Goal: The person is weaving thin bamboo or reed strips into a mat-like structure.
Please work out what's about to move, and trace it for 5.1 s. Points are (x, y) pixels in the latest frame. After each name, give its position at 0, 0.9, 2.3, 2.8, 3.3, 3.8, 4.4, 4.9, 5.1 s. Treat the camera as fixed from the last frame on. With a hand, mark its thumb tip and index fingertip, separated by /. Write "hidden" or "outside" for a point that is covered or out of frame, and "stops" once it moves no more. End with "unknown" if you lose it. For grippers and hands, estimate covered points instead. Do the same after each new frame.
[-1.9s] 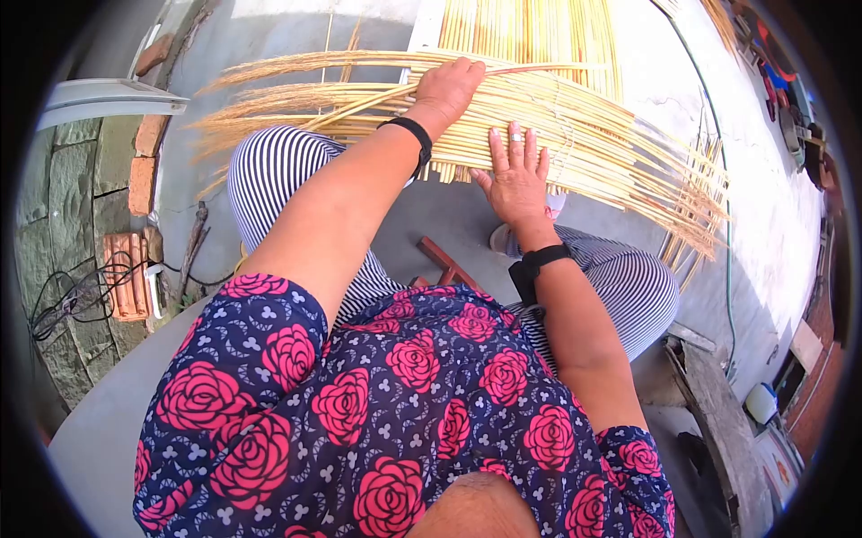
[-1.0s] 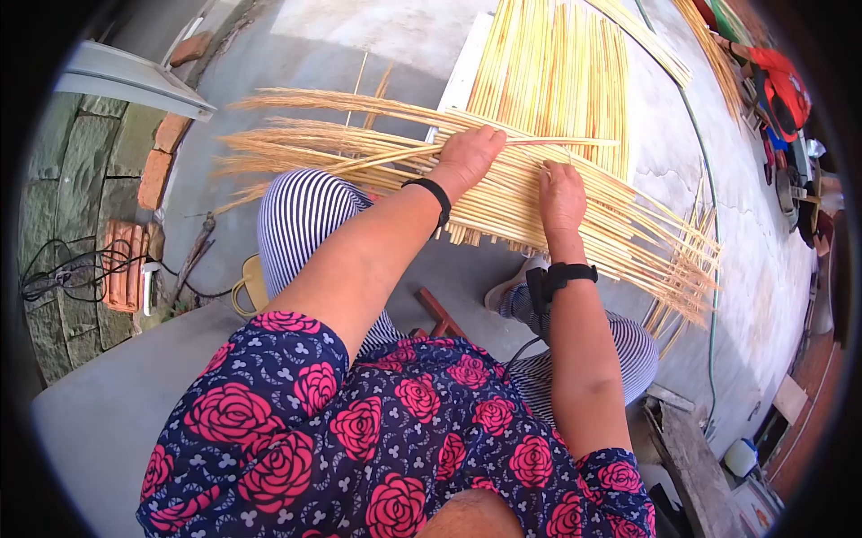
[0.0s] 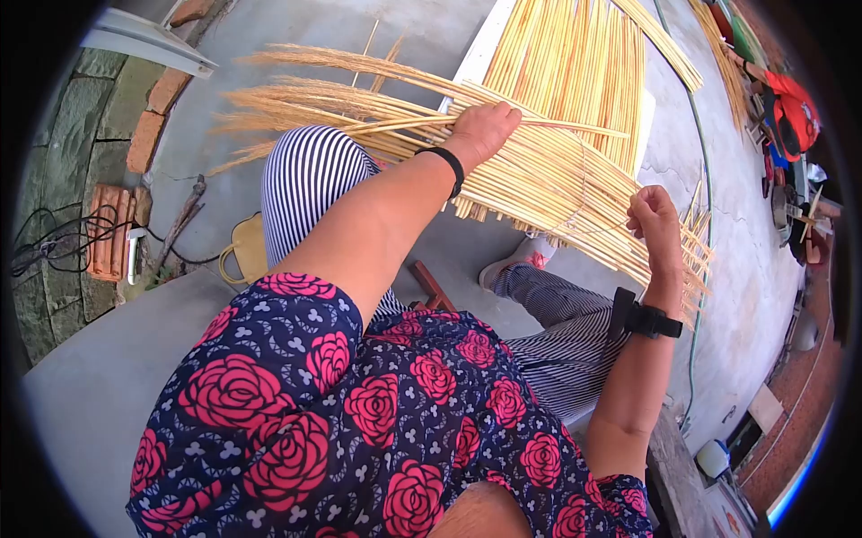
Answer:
pair of tasseled reed stalks: (434, 121) (433, 121) (506, 76) (510, 83) (510, 83) (507, 79) (491, 73) stops
needle with string: (628, 215) (698, 168) (551, 152) (551, 151) (552, 151) (553, 149) (570, 151) (604, 159) (607, 158)
left hand: (505, 128)/(515, 116) (503, 126)/(510, 119) (559, 110)/(557, 104) (550, 109)/(552, 103) stops
right hand: (634, 196)/(636, 201) (814, 178)/(798, 173) (553, 160)/(558, 166) (556, 161)/(560, 167) (557, 161)/(560, 167) (556, 159)/(561, 165) (570, 150)/(567, 158) (605, 166)/(608, 169) (606, 160)/(607, 165)

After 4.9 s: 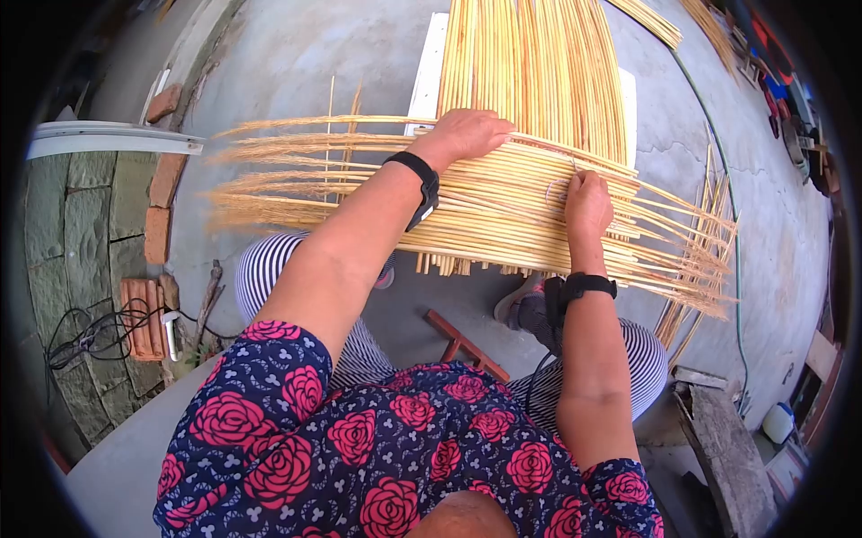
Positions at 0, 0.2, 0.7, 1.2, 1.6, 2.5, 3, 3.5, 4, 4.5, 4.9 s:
needle with string: (575, 169) (576, 169) (584, 153) (534, 159) (551, 151) (548, 140) stops
left hand: (503, 138)/(509, 130) (504, 138)/(509, 131) (505, 139)/(510, 132) (506, 139)/(510, 130) (506, 138)/(511, 129) (508, 137)/(513, 129) (523, 140)/(518, 128) (530, 141)/(532, 130) stops
right hand: (576, 178)/(581, 179) (574, 171)/(577, 176) (580, 148)/(580, 152) (523, 176)/(527, 173) (536, 169)/(541, 168) (552, 145)/(554, 136) (550, 143)/(552, 137) stops

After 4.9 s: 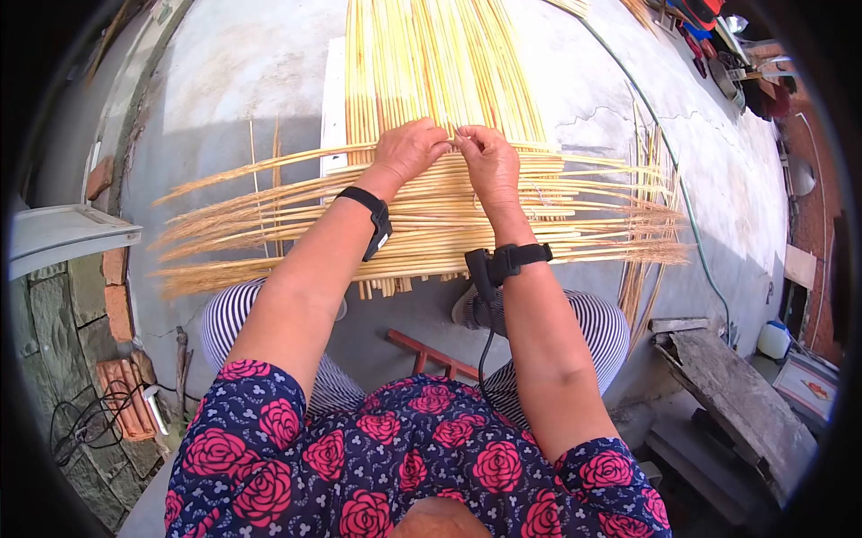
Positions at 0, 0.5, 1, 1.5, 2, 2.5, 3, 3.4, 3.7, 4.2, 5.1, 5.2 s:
pair of tasseled reed stalks: (365, 147) (356, 149) (356, 149) (357, 148) (358, 149) (357, 153) (358, 152) (358, 149) (356, 147) (352, 121) (326, 108) (327, 105)
needle with string: (454, 139) (466, 160) (457, 158) (456, 156) (455, 157) (456, 152) (454, 149) (456, 145) (460, 144) (493, 111) (479, 87) (479, 77)
left hand: (446, 148)/(441, 143) (444, 147)/(437, 141) (444, 146)/(438, 141) (444, 145)/(437, 139) (444, 145)/(436, 139) (444, 145)/(435, 140) (443, 145)/(435, 140) (447, 144)/(438, 139) (450, 143)/(441, 139) (469, 120)/(454, 114) (479, 98)/(466, 99) (477, 117)/(465, 116)
right hand: (459, 139)/(463, 135) (469, 167)/(472, 172) (459, 170)/(460, 163) (460, 170)/(460, 162) (459, 166)/(459, 161) (458, 160)/(457, 157) (457, 155)/(456, 153) (457, 147)/(459, 151) (463, 141)/(461, 150) (501, 103)/(513, 110) (482, 49)/(493, 55) (489, 17)/(502, 24)

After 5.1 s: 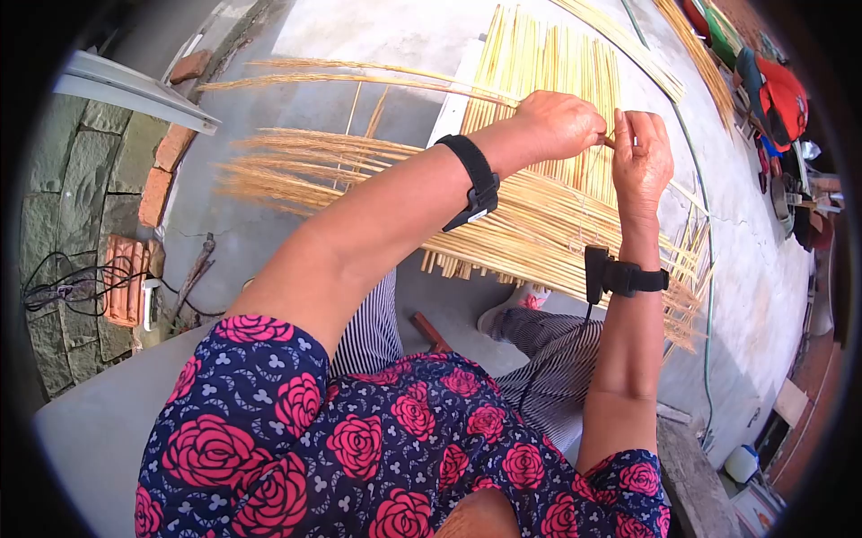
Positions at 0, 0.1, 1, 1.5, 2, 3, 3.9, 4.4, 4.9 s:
pair of tasseled reed stalks: (478, 94) (475, 92) (486, 127) (471, 145) (470, 146) (477, 140) stops
needle with string: (609, 134) (614, 127) (680, 84) (669, 102) (683, 101) (596, 151) (603, 119) (593, 123) (550, 174)
left hand: (601, 142)/(588, 138) (592, 155)/(581, 151) (572, 151)/(561, 154) (543, 171)/(541, 174) (545, 167)/(543, 164) stops
right hand: (622, 108)/(627, 116) (639, 90)/(643, 97) unknown

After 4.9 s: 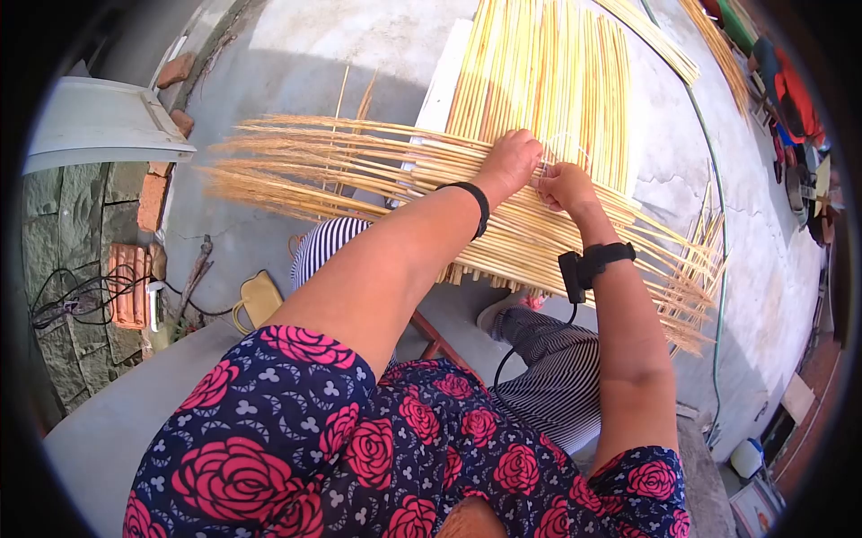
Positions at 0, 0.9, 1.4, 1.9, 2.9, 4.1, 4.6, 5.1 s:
needle with string: (544, 172) (580, 121) (586, 117) (589, 121) (592, 108) (598, 244) (596, 225) (594, 236)
pair of tasseled reed stalks: (354, 141) (354, 141) (354, 141) (354, 141) (354, 141) (354, 141) (350, 184) (348, 216)
left hand: (536, 158)/(537, 155) (536, 167)/(538, 164) (532, 168)/(546, 158) (557, 210)/(558, 165) (559, 210)/(560, 164) (559, 212)/(563, 168) (404, 205)/(398, 171) (308, 329)/(308, 330)
right hand: (536, 183)/(544, 188) (588, 108)/(581, 109) (578, 112)/(573, 114) (579, 116)/(570, 117) (579, 104)/(569, 112) (587, 255)/(597, 242) (597, 228)/(606, 232) (608, 222)/(610, 230)

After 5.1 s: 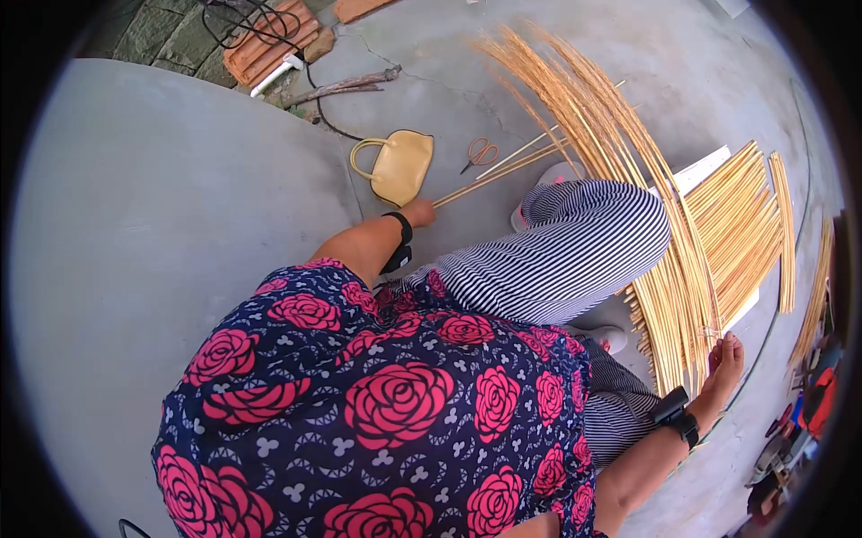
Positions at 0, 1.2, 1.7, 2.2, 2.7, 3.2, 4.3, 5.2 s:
needle with string: (718, 335) (737, 326) (744, 318) (752, 328) (755, 330) (737, 324) (734, 331) (732, 329)
pair of tasseled reed stalks: (519, 165) (540, 171) (539, 176) (569, 157) (570, 143) (502, 110) (406, 23) (277, 37)
left hand: (435, 215)/(430, 215) (465, 200)/(466, 201) (475, 205)/(475, 205) (508, 182)/(508, 179) (516, 182)/(514, 179) (468, 184)/(463, 182) (379, 177)/(378, 172) (434, 113)/(431, 109)
right hand: (731, 334)/(727, 339) (738, 330)/(735, 331) (743, 319)/(740, 320) (744, 328)/(742, 327) (747, 329)/(745, 328) (747, 327)/(745, 327) (742, 336)/(740, 333) (741, 334)/(740, 328)

